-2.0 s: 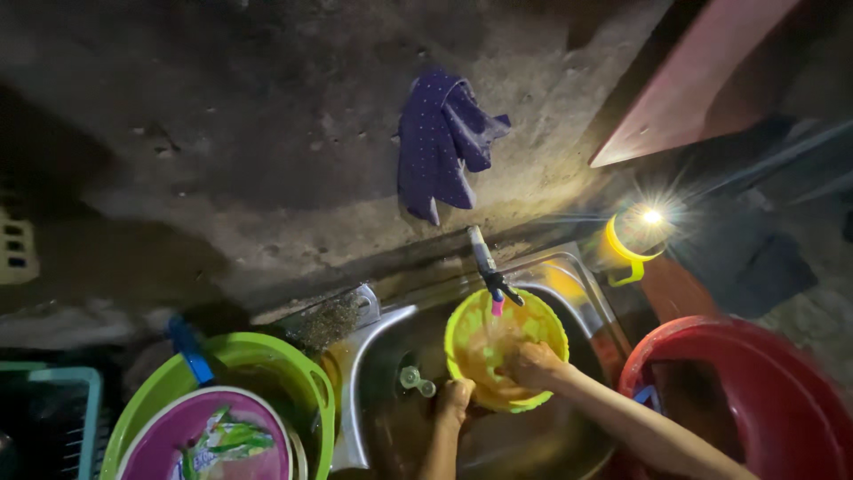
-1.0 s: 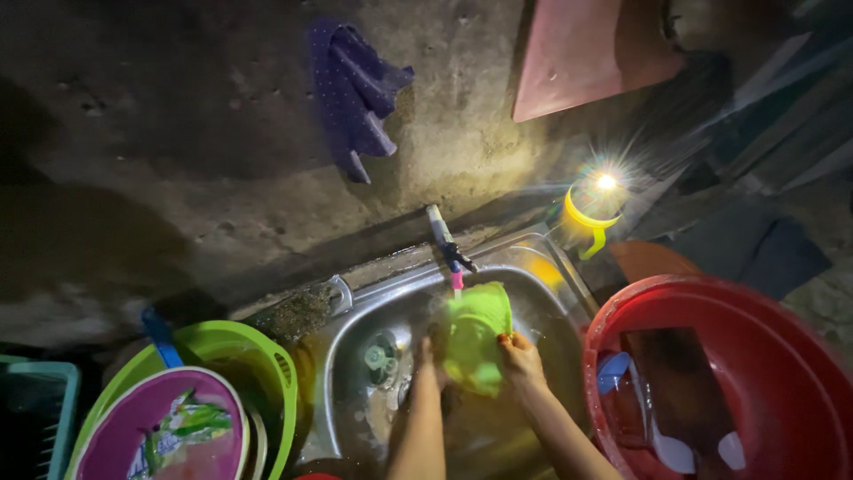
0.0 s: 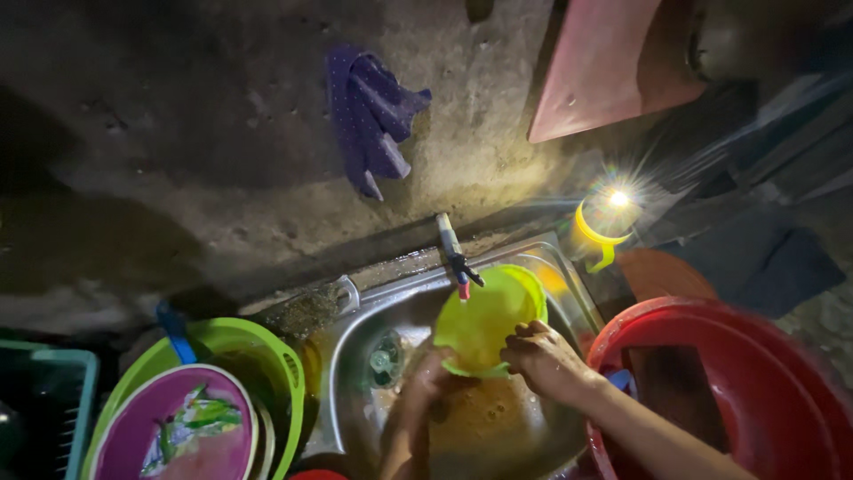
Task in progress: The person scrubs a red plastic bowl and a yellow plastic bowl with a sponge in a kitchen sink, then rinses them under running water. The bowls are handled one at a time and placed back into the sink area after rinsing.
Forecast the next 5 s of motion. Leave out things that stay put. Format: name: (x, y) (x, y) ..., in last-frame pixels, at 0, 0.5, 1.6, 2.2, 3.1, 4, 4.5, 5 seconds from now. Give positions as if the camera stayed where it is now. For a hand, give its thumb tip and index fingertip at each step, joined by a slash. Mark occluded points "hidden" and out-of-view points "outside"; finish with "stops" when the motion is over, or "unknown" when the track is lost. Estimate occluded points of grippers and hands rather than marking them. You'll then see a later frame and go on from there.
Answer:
yellow-green plastic bowl: (489, 320) (452, 324) (464, 326) (457, 342) (485, 344) (451, 339) (458, 342) (468, 343)
left hand: (452, 353)/(462, 344) (437, 348)/(416, 320) (435, 370)/(437, 351) (437, 340)/(417, 334) (438, 354)/(444, 342) (438, 376)/(413, 336) (438, 369)/(414, 338) (440, 358)/(441, 342)
right hand: (516, 370)/(516, 366) (464, 331)/(456, 328) (519, 323)/(529, 300) (492, 333)/(479, 330) (502, 399)/(492, 384) (465, 341)/(460, 330) (437, 352)/(429, 338) (458, 392)/(452, 384)

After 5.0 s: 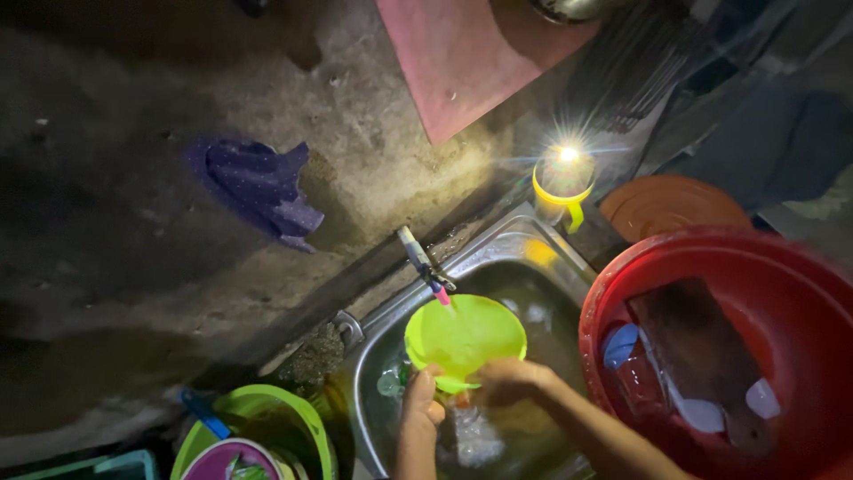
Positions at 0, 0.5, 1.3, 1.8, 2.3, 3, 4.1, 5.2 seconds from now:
yellow-green plastic bowl: (465, 341) (482, 386) (499, 369) (494, 339) (457, 345) (469, 343) (478, 351) (475, 338)
left hand: (441, 364)/(442, 347) (433, 338)/(419, 336) (461, 277)/(454, 279) (450, 296)/(424, 273) (431, 380)/(406, 352) (424, 349)/(424, 338) (465, 304)/(455, 307) (466, 304)/(456, 296)
right hand: (464, 392)/(461, 385) (474, 361)/(467, 358) (497, 427)/(482, 414) (486, 403)/(486, 400) (467, 369)/(468, 364) (453, 375)/(458, 363) (498, 344)/(488, 341) (479, 312)/(479, 334)

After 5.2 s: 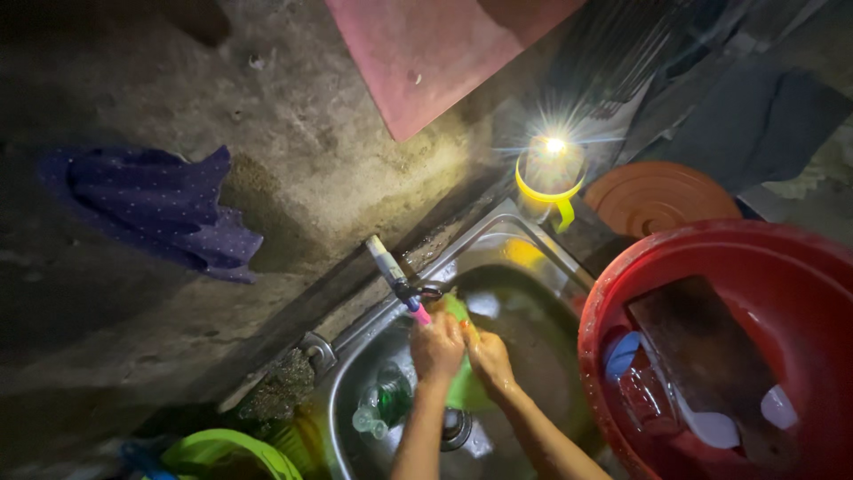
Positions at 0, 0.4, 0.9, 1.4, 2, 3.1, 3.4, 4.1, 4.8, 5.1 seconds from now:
yellow-green plastic bowl: (461, 355) (461, 342) (456, 353) (457, 343) (430, 350) (435, 352) (460, 352) (470, 345) (476, 338) (477, 345)
left hand: (450, 316)/(439, 307) (410, 321)/(433, 331) (419, 340)/(422, 353) (468, 385)/(454, 376) (425, 397)/(379, 372) (409, 393)/(397, 370) (468, 395)/(470, 384) (450, 393)/(451, 381) (420, 361)/(421, 347) (413, 335)/(416, 334)
right hand: (465, 326)/(465, 350) (510, 317)/(501, 331) (492, 319)/(493, 326) (484, 336)/(504, 311) (476, 359)/(477, 356) (482, 410)/(475, 402) (504, 411)/(504, 410) (520, 398)/(521, 395) (526, 403)/(521, 397) (526, 413)/(520, 406)

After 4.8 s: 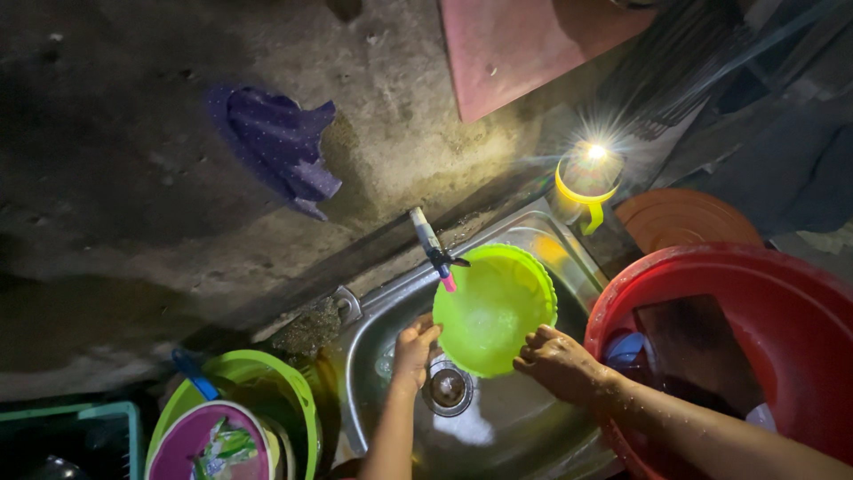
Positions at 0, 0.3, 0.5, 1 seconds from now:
left hand: (436, 330)/(438, 319) (432, 307)/(435, 307) stops

